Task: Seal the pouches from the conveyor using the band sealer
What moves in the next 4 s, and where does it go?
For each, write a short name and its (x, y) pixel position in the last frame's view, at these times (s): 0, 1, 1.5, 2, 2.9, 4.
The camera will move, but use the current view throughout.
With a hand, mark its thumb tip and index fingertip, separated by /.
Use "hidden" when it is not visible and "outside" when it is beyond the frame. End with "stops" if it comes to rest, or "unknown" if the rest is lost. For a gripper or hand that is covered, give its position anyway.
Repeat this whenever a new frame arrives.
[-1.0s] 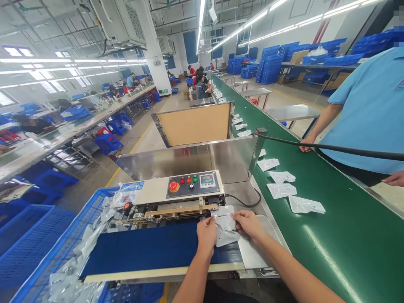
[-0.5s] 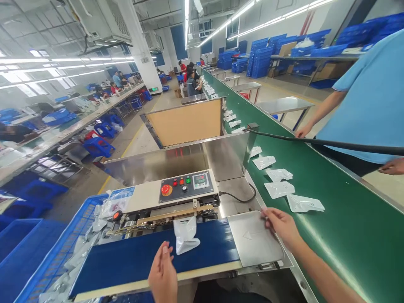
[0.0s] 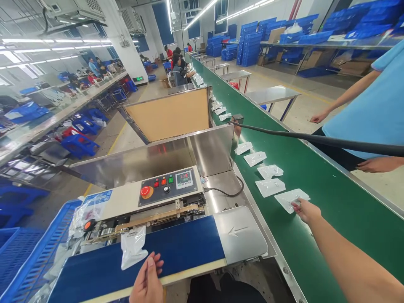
white plastic pouch: (292, 199) (214, 228) (179, 234) (141, 242) (141, 242) hidden
white plastic pouch: (270, 187) (270, 187) (270, 187) (249, 203) (215, 230) (140, 246)
left hand: (151, 256)/(154, 252) (207, 214)/(209, 228) (169, 229)/(172, 228) (154, 250)/(156, 246) (207, 216)/(210, 229) (153, 256)/(157, 249)
right hand: (294, 188)/(294, 193) (220, 211)/(226, 212) (219, 208)/(221, 213) unknown

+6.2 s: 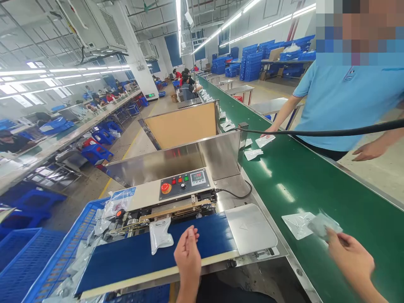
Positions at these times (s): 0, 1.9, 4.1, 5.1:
white plastic pouch: (324, 225) (167, 231) hidden hidden
white plastic pouch: (299, 224) (319, 253) (158, 233) hidden
white plastic pouch: (253, 154) (253, 154) hidden (223, 215)
left hand: (192, 230)/(194, 227) (182, 228)/(184, 226) (176, 235)/(176, 235) (215, 213)/(217, 225)
right hand: (322, 223)/(326, 230) (323, 233)/(332, 242) unknown

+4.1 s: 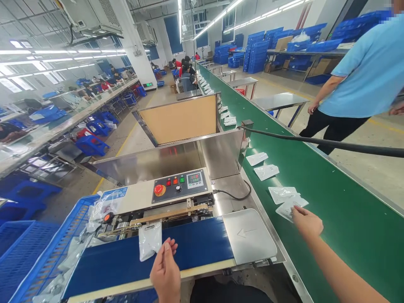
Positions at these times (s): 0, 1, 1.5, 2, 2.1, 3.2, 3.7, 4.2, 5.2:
white plastic pouch: hidden (221, 227) (151, 245) (151, 245) (151, 245) (151, 245) hidden hidden hidden
white plastic pouch: (282, 194) (282, 194) (282, 194) (301, 220) (292, 210) (219, 223) (186, 233) stops
white plastic pouch: (266, 172) (266, 172) (266, 172) (266, 172) (266, 172) (266, 172) (266, 172) (295, 211) (212, 227)
left hand: (169, 243)/(170, 241) (211, 218)/(214, 231) (171, 237)/(171, 234) (180, 240)/(180, 237) (191, 237)/(191, 233) (212, 214)/(215, 225) (172, 242)/(170, 237) (201, 235)/(201, 231) (204, 218)/(207, 225)

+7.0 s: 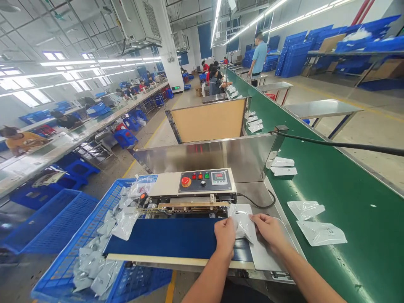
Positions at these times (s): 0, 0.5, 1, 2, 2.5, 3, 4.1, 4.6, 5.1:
white plastic pouch: (242, 222) (207, 224) (207, 224) (207, 224) hidden hidden hidden hidden hidden
white plastic pouch: (321, 233) (321, 233) (330, 223) (243, 223) (209, 224) (209, 224) (209, 224) hidden hidden
white plastic pouch: (306, 209) (306, 209) (306, 209) (306, 209) (306, 209) (346, 242) (246, 225) (212, 223) (212, 223)
white plastic pouch: (283, 171) (283, 171) (283, 171) (283, 171) (283, 171) (283, 171) (283, 171) (283, 171) (340, 240)
left hand: (234, 214)/(232, 230) (194, 223)/(190, 219) (213, 227)/(213, 224) (235, 212)/(235, 221) (193, 223)/(191, 221) (230, 223)/(230, 221) (238, 211)/(240, 224) (198, 217)/(198, 217) (197, 225)/(196, 225)
right hand: (248, 214)/(255, 224) (277, 206)/(277, 211) (334, 230)/(336, 238) (248, 210)/(257, 215) (305, 211)/(308, 218) (337, 239)/(337, 243) (252, 214)/(256, 225) (257, 211)/(255, 219) (342, 235)/(339, 245)

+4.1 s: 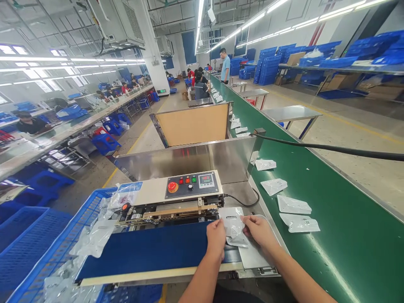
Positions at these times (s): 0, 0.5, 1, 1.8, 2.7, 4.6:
white plastic pouch: (234, 227) (201, 229) (201, 229) (201, 229) hidden hidden
white plastic pouch: (299, 223) (299, 223) (314, 230) (237, 227) (173, 232) hidden
white plastic pouch: (294, 205) (294, 205) (294, 205) (294, 205) (326, 255) (171, 233)
white plastic pouch: (273, 186) (273, 186) (273, 186) (273, 186) (273, 186) (328, 269)
left hand: (226, 214)/(228, 227) (187, 224)/(187, 224) (185, 233)/(185, 232) (229, 217)/(230, 229) (184, 235)/(184, 232) (191, 236)/(191, 232)
right hand: (240, 215)/(244, 225) (243, 212)/(242, 220) (315, 226)/(314, 235) (241, 217)/(244, 220) (335, 247)/(335, 253) (329, 254)/(343, 269)

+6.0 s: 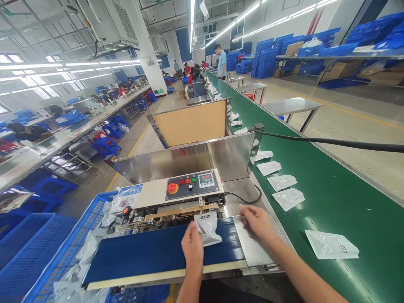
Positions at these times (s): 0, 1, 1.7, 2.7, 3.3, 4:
white plastic pouch: (207, 228) (148, 239) (148, 239) hidden hidden hidden
white plastic pouch: (331, 245) hidden (246, 232) (183, 230) stops
white plastic pouch: (288, 199) (288, 199) (288, 199) (321, 233) (251, 227) (198, 229)
left hand: (195, 222)/(195, 223) (231, 232)/(235, 232) (233, 219)/(237, 232) (208, 227)/(209, 226) (236, 217)/(241, 229) (187, 237)/(186, 234)

